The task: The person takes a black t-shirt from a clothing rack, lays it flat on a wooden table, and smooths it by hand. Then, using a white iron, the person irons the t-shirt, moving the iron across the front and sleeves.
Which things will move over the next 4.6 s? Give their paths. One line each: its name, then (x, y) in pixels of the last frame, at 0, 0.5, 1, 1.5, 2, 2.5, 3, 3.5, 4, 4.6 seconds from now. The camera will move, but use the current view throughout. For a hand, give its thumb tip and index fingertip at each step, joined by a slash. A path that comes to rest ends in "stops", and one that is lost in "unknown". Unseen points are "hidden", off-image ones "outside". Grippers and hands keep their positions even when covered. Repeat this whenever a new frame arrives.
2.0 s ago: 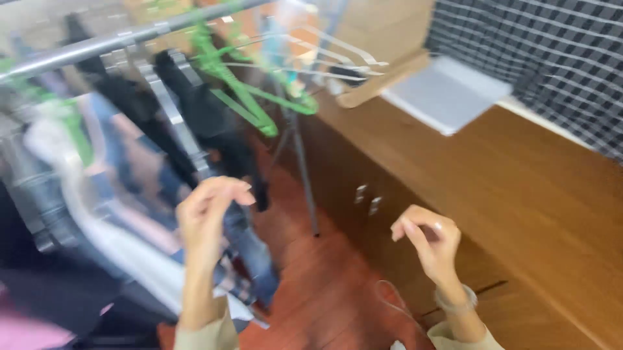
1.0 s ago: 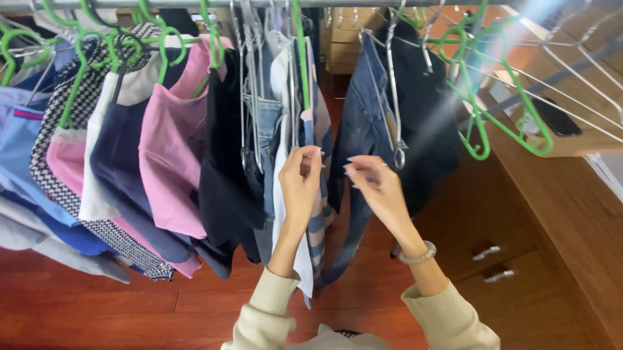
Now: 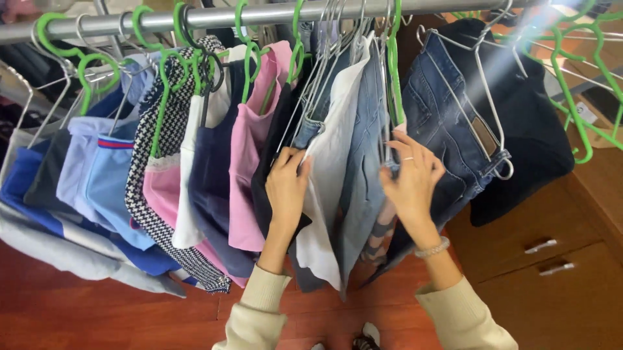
black t-shirt: (273, 170) (290, 190) (283, 173) (315, 210) (339, 204) (341, 202) (330, 239) (358, 238) (450, 280) outside
green plastic hanger: (295, 53) (295, 53) (295, 53) (295, 53) (295, 53) (308, 75) (339, 100) (339, 100) (339, 100) hidden
light blue jeans on metal hanger: (311, 126) (348, 133) (343, 131) (362, 134) (377, 127) (380, 135) (380, 135) (380, 135) (380, 135) hidden
white garment: (326, 185) (355, 207) (356, 215) (459, 309) stops
pink and blue striped sweater: (389, 199) (417, 152) stops
left hand: (309, 158)/(307, 156) (352, 167)/(358, 163) (270, 161)/(250, 149) (327, 191)/(315, 184) (326, 112)/(316, 103) (366, 152)/(340, 155) (312, 206)/(303, 219) (346, 178)/(339, 198) (467, 229)/(448, 231) outside
right hand: (386, 171)/(391, 145) (376, 166)/(361, 158) (300, 168)/(295, 152) (313, 159)/(324, 161) (353, 156)/(363, 162) (356, 189)/(369, 193) (328, 213)/(319, 205) (400, 201)/(390, 187) (502, 279)/(510, 277) outside

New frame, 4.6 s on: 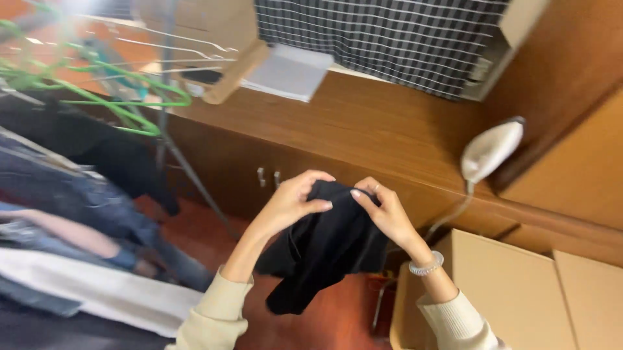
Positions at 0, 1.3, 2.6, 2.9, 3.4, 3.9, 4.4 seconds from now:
black t-shirt: (326, 243) (380, 218) (373, 261) (376, 244) (366, 239) (366, 250) (355, 249)
left hand: (332, 205)/(332, 178) (413, 163)/(410, 163) (331, 199)/(322, 190) (326, 192)/(319, 188) (313, 199)/(312, 194) (298, 197)/(302, 201) (308, 224)/(303, 203)
right hand: (352, 193)/(350, 193) (405, 186)/(417, 174) (432, 210)/(435, 205) (418, 203)/(417, 212) (417, 222)/(420, 213) (418, 229)/(417, 221) (427, 195)/(424, 206)

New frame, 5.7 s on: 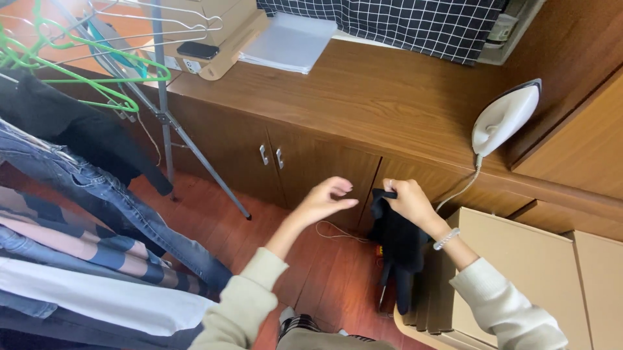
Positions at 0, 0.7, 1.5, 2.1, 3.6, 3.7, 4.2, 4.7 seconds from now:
black t-shirt: (399, 243) (366, 223) (383, 230) (357, 232) (360, 225) (360, 224) (339, 224) (351, 224)
left hand: (351, 202)/(347, 186) (354, 220)/(344, 200) (371, 184)/(366, 189) (294, 186)/(294, 178) (322, 192)/(315, 194) (318, 196)/(309, 192) (288, 178)/(284, 173) (295, 188)/(288, 185)
right hand: (384, 196)/(392, 197) (400, 177)/(407, 187) (383, 185)/(395, 184) (414, 198)/(404, 189) (427, 180)/(429, 185) (428, 178)/(430, 184) (415, 192)/(417, 191) (433, 182)/(437, 180)

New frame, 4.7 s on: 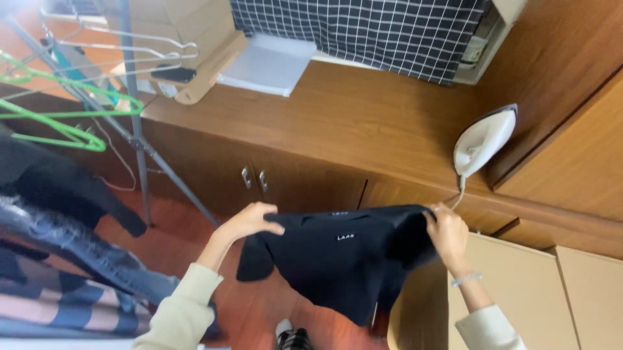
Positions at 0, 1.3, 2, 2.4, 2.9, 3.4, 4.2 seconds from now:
black t-shirt: (341, 258) (353, 123) (352, 93) (352, 93) (343, 101) (340, 98) (338, 87)
left hand: (281, 225)/(273, 220) (324, 63)/(324, 57) (344, 72)/(338, 68) (329, 66)/(323, 67) (290, 74)/(285, 75) (296, 65)/(293, 73) (290, 58)/(294, 60)
right hand: (422, 212)/(426, 209) (409, 74)/(411, 68) (383, 79)/(391, 75) (366, 74)/(372, 69) (329, 75)/(333, 67) (326, 77)/(330, 71) (326, 76)/(329, 71)

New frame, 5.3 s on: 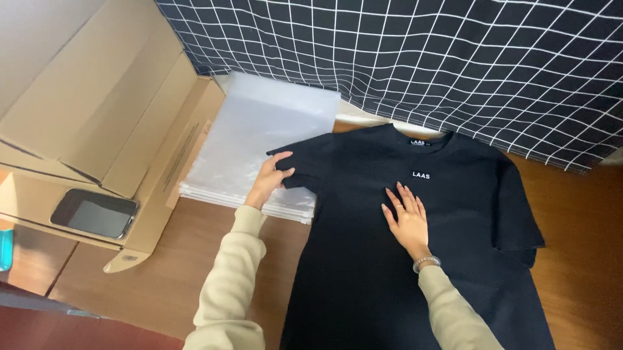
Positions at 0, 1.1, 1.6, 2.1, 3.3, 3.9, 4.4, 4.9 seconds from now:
black t-shirt: (409, 243) (409, 238) (409, 238) (409, 238) (409, 238) (409, 238) (407, 255) (393, 250)
left hand: (292, 169)/(288, 155) (332, 151)/(332, 137) (326, 146)/(318, 132) (308, 155)/(306, 146) (367, 210)/(360, 188) (406, 223)/(398, 203) (436, 236)/(433, 221) (453, 248)/(447, 229)
right hand: (383, 207)/(387, 190) (334, 157)/(339, 141) (360, 143)/(364, 127) (358, 141)/(366, 124) (376, 204)/(379, 192) (476, 235)/(473, 227) (560, 261)/(554, 249) (601, 235)/(616, 229)

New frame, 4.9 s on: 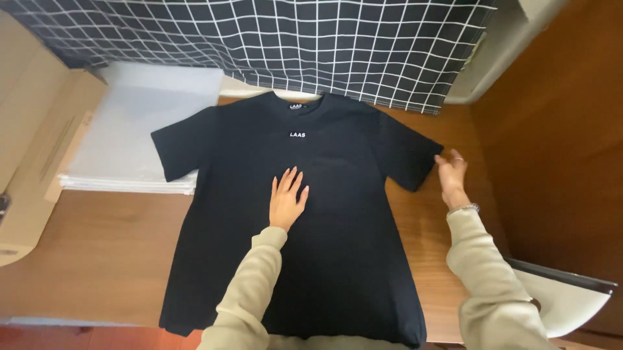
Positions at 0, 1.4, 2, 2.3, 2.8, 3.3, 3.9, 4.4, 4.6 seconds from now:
left hand: (308, 188)/(302, 173) (320, 173)/(318, 160) (348, 178)/(346, 164) (379, 194)/(378, 177) (379, 196)/(378, 179) (379, 196)/(378, 179) (376, 196)/(375, 183) (397, 189)/(388, 164) (399, 195)/(392, 166)
right hand: (434, 158)/(447, 152) (368, 172)/(377, 160) (401, 183)/(401, 179) (394, 182)/(399, 182) (396, 186)/(402, 184) (389, 189)/(398, 190) (410, 185)/(406, 182) (395, 177)/(403, 177) (398, 169)/(405, 172)

